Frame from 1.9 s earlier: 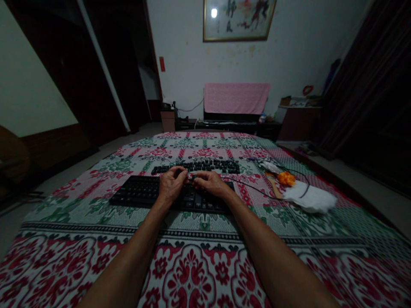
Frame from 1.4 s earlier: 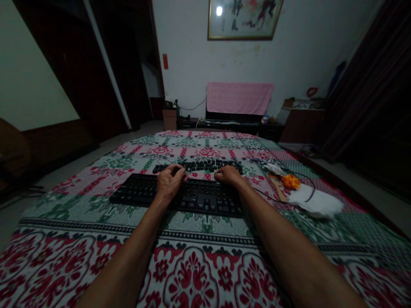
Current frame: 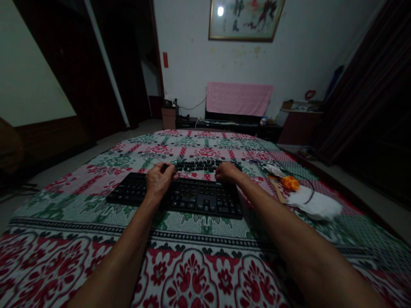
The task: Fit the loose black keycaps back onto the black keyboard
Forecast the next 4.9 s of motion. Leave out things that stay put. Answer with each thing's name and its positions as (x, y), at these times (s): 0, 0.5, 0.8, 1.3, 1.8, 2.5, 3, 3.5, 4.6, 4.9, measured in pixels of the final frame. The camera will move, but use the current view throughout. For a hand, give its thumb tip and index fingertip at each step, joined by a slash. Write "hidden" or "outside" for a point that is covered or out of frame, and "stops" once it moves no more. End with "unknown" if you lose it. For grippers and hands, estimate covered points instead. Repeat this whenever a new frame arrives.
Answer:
left hand: (174, 166)/(172, 166) (174, 166)/(172, 166) (175, 166)/(173, 167) (176, 167)/(174, 167) (176, 167)/(175, 167) (178, 168)/(176, 167) (178, 168)/(177, 168) (178, 168)/(177, 168) (178, 167)/(176, 168) (181, 173)/(178, 173)
right hand: (218, 177)/(217, 177) (220, 165)/(219, 165) (222, 172)/(219, 169) (227, 168)/(225, 166) (225, 171)/(223, 171) (229, 173)/(228, 172) (232, 174)/(229, 174) (223, 176)/(220, 173) (227, 174)/(227, 174) (217, 171)/(216, 173)

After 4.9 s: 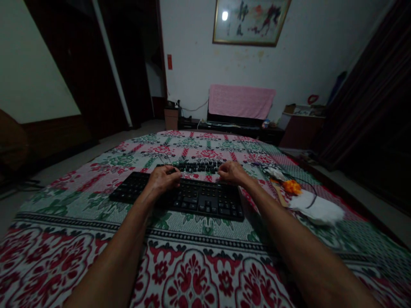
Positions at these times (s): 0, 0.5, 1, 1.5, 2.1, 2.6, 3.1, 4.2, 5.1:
black keyboard: (179, 195) (179, 194) (180, 195) (186, 195) stops
thin black-handled keycap puller: (170, 170) (165, 171) (168, 172) (170, 175) (178, 176) stops
left hand: (183, 173)/(180, 173) (176, 176)/(174, 177) (177, 180)/(175, 179) (180, 181)/(177, 180) (187, 182)/(186, 181) (185, 182)/(187, 179) (185, 181)/(186, 179) (186, 188)/(187, 184) (186, 185)/(185, 182)
right hand: (219, 173)/(218, 174) (190, 213)/(190, 179) (189, 216)/(191, 182) (197, 221)/(195, 184) stops

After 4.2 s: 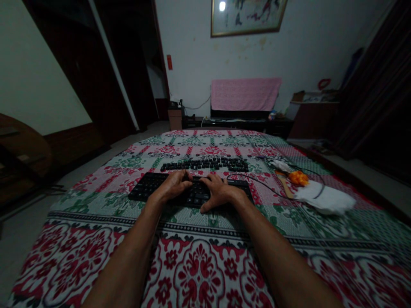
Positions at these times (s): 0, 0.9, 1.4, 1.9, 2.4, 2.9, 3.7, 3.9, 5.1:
thin black-handled keycap puller: (186, 176) (183, 176) (183, 176) (186, 177) (184, 175) (186, 175) (184, 175) (183, 175) (176, 172)
left hand: (190, 184)/(192, 181) (190, 182)/(189, 179) (189, 184)/(189, 179) (192, 182)/(191, 179) (188, 182)/(189, 179) (187, 181)/(189, 179) (189, 183)/(189, 179) (189, 183)/(189, 179) (184, 182)/(183, 176)

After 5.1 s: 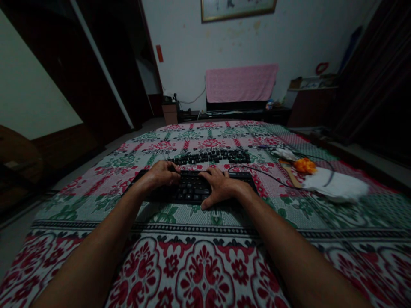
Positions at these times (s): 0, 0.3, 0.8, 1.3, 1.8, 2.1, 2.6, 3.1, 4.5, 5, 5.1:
thin black-handled keycap puller: (172, 169) (172, 168) (171, 164) (180, 168) (179, 170) (182, 170) (184, 171) (188, 171) (177, 166) (179, 168) (175, 165)
left hand: (182, 179)/(180, 172) (181, 178)/(180, 172) (179, 173)/(177, 168) (190, 177)/(188, 171) (189, 178)/(187, 173) (190, 179)/(189, 175) (191, 180)/(191, 176) (192, 179)/(195, 177) (187, 172)/(185, 170) (187, 177)/(186, 171) (185, 174)/(184, 169)

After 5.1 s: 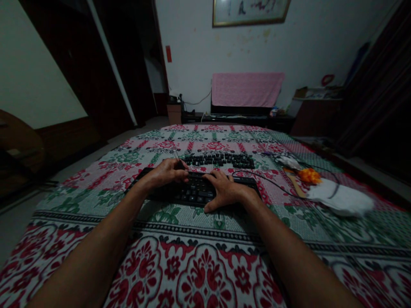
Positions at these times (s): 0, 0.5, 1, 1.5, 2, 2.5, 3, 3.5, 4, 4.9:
thin black-handled keycap puller: (180, 165) (178, 162) (182, 165) (185, 167) (195, 170) (208, 170) (215, 167) (216, 167) (215, 166) (216, 173)
left hand: (190, 174)/(189, 170) (187, 170)/(185, 168) (191, 173)/(189, 169) (193, 176)/(192, 170) (200, 178)/(200, 173) (199, 179)/(199, 174) (198, 190)/(196, 186) (197, 188)/(195, 186) (196, 187)/(195, 186) (190, 182)/(191, 182)
right hand: (207, 213)/(202, 177) (215, 213)/(206, 177) (210, 212)/(202, 187) (212, 207)/(203, 188) (204, 182)/(196, 172) (208, 177)/(204, 171) (212, 174)/(210, 171) (209, 174)/(208, 169) (209, 172)/(208, 170) (209, 176)/(209, 172)

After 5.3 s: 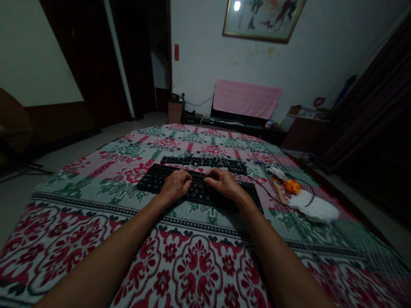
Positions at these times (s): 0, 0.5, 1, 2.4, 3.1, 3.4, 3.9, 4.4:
thin black-handled keycap puller: (213, 175) (208, 177) (206, 173) (205, 175) (204, 174) (205, 176) stops
left hand: (189, 181)/(191, 181) (191, 182)/(192, 182) (198, 200)/(197, 176) unknown

